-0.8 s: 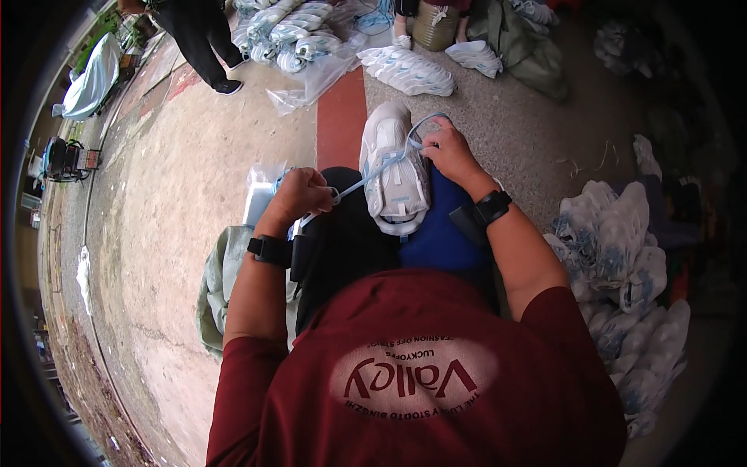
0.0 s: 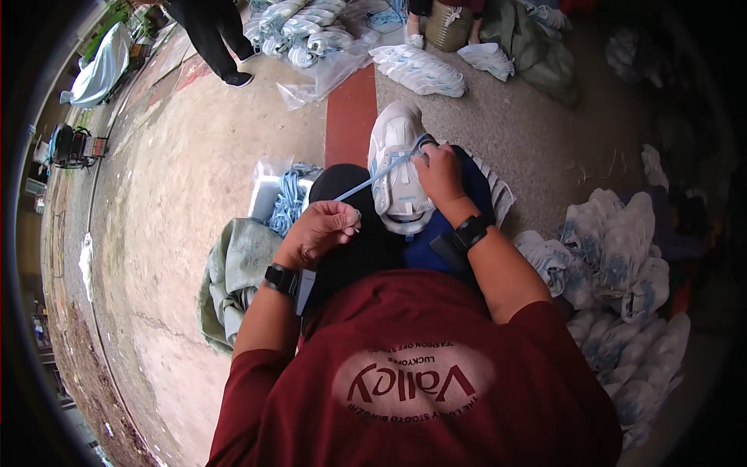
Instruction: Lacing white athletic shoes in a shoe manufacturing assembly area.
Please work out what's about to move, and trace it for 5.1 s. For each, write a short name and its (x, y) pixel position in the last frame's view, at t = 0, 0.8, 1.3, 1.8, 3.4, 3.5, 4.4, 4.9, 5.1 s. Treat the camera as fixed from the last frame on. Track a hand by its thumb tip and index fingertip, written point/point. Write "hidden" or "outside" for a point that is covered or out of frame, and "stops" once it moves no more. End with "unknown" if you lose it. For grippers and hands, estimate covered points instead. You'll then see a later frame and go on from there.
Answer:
left hand: (346, 214)/(347, 219) (388, 153)/(386, 151) (390, 158)/(390, 153) (392, 167)/(384, 164) (201, 248)/(203, 249) (178, 307)/(179, 308) (391, 156)/(389, 155) (383, 152)/(375, 150) (393, 152)/(387, 158)
right hand: (420, 159)/(425, 158) (426, 163)/(423, 162) (413, 175)/(413, 176) (401, 163)/(400, 165) (608, 220)/(603, 213) (616, 250)/(619, 259) (421, 147)/(422, 152) (417, 165)/(423, 160) (426, 158)/(428, 155)

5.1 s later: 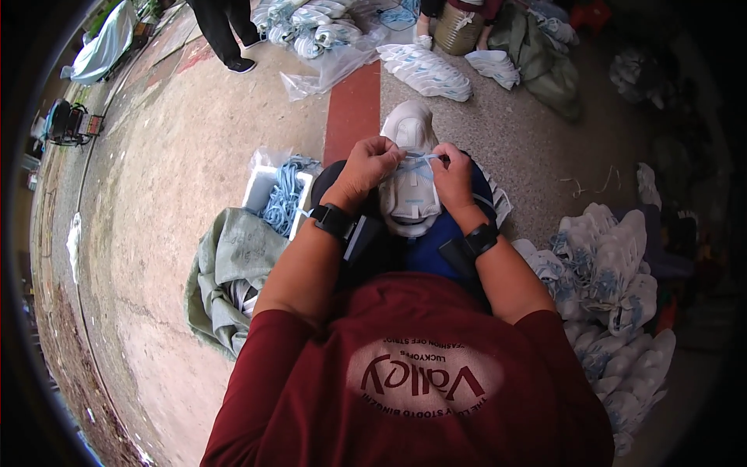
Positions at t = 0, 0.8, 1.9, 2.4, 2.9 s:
left hand: (400, 153)/(394, 158) (395, 159)/(383, 163) (334, 178)/(332, 176) (179, 236)/(180, 234) (157, 281)/(156, 284)
right hand: (431, 161)/(434, 159) (427, 153)/(433, 160) (495, 172)/(493, 171) (616, 239)/(616, 244) (626, 272)/(631, 272)

